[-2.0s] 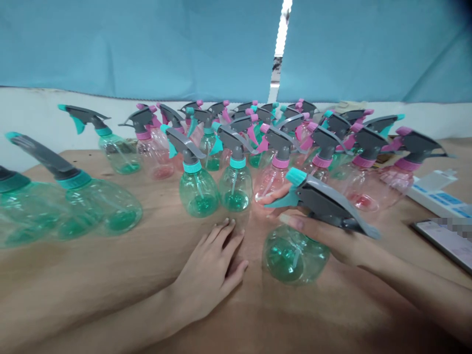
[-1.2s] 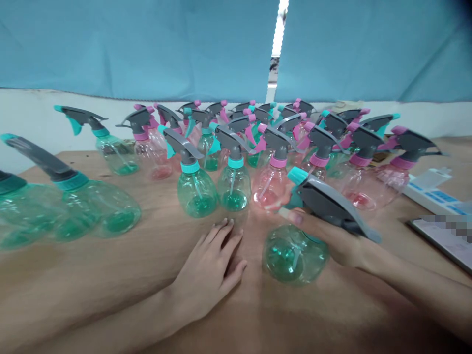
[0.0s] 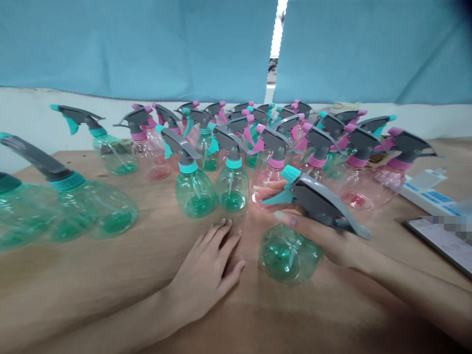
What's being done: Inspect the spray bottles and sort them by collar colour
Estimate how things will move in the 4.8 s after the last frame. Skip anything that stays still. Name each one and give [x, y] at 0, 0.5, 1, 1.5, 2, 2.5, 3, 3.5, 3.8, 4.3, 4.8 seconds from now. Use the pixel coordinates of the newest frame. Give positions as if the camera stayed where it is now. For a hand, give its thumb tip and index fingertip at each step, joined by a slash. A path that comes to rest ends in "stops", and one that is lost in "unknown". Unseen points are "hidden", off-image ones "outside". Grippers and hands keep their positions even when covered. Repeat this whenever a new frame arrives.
green spray bottle with teal collar: [294, 240] [294, 240] [294, 241] [298, 245] [292, 243] [294, 243] [260, 238] [144, 230] [134, 213] [144, 202] [144, 193]
left hand: [240, 260]/[241, 235] [240, 261]/[241, 235] [240, 261]/[240, 235] [244, 258]/[247, 235] [290, 294]/[271, 228] [309, 288]/[285, 222] [269, 285]/[248, 221] [132, 275]/[130, 238] [129, 282]/[131, 271] [133, 288]/[141, 274] [168, 273]/[174, 260]
right hand: [278, 215]/[259, 185] [279, 216]/[262, 189] [281, 222]/[261, 204] [284, 229]/[292, 228] [282, 220]/[267, 196] [293, 240]/[300, 226] [260, 252]/[259, 213] [114, 236]/[138, 207] [105, 214]/[130, 197] [119, 199]/[140, 188] [157, 173]/[165, 158]

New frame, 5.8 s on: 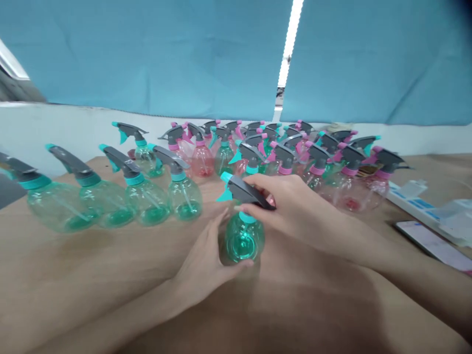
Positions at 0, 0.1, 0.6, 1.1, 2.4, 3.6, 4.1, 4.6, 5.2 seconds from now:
green spray bottle with teal collar: [245, 229] [255, 238] [308, 243] [308, 232] [310, 223] stops
left hand: [250, 258]/[231, 211] [268, 267]/[253, 217] [319, 279]/[317, 231] [297, 267]/[285, 219] [273, 246]/[271, 222] stops
right hand: [244, 205]/[251, 206] [259, 216]/[260, 213] [315, 240]/[305, 206] [310, 199]/[308, 203] [299, 199]/[292, 200] [300, 205]/[300, 204] [307, 210]/[304, 210] unknown

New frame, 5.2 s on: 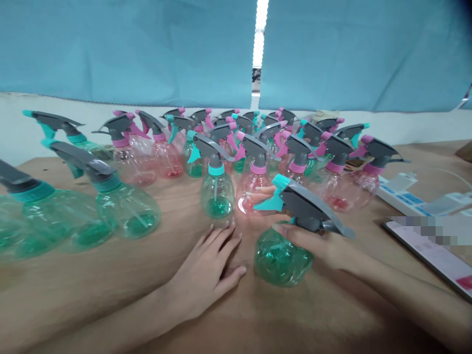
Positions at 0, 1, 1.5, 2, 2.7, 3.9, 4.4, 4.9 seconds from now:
right hand: [275, 225]/[256, 199] [278, 230]/[282, 236] [277, 226]/[290, 238] unknown

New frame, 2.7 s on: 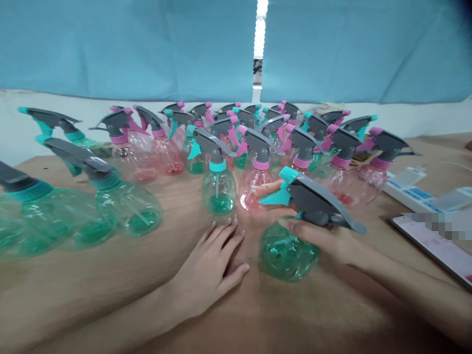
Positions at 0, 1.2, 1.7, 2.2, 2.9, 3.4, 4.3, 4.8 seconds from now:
green spray bottle with teal collar: [292, 240] [292, 240] [294, 241] [295, 241] [292, 241] [290, 245] [287, 260] [290, 262]
right hand: [281, 221]/[292, 232] [281, 222]/[283, 226] unknown

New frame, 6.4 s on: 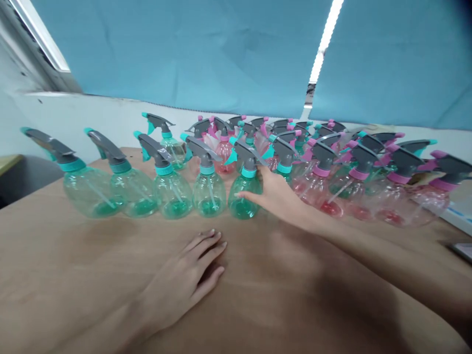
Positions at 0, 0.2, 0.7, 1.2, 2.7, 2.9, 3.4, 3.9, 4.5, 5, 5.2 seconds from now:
green spray bottle with teal collar: [282, 178] [282, 178] [282, 178] [279, 179] [346, 242] [339, 239] [350, 227] [347, 230] [348, 232] [353, 237] [352, 233]
left hand: [222, 269]/[229, 245] [225, 267]/[231, 244] [247, 252]/[253, 234] [274, 240]/[280, 224] [371, 289]/[340, 221] [347, 280]/[326, 224] [298, 253]/[297, 228] stops
right hand: [239, 193]/[249, 166] [238, 191]/[247, 166] [267, 190]/[268, 172] [283, 154]/[288, 140] [352, 206]/[348, 202] [346, 203]/[348, 204] [344, 200]/[343, 193] [342, 199]/[331, 190] [342, 203]/[331, 192] [353, 202]/[348, 209] [353, 200]/[345, 204]

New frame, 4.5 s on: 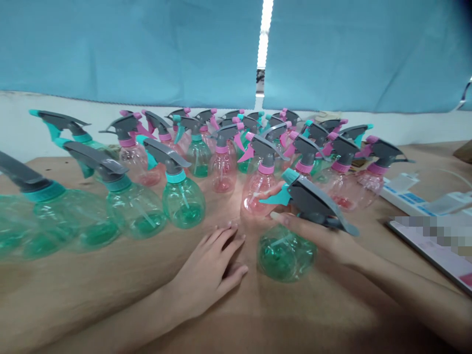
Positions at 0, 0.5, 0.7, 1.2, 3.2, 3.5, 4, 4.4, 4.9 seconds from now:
right hand: [274, 216]/[267, 201] [284, 213]/[282, 220] [281, 213]/[275, 217] [281, 211]/[281, 226] [290, 222]/[283, 223] [282, 216]/[284, 222] [280, 217]/[268, 209] [279, 217]/[267, 205] [276, 218]/[270, 214]

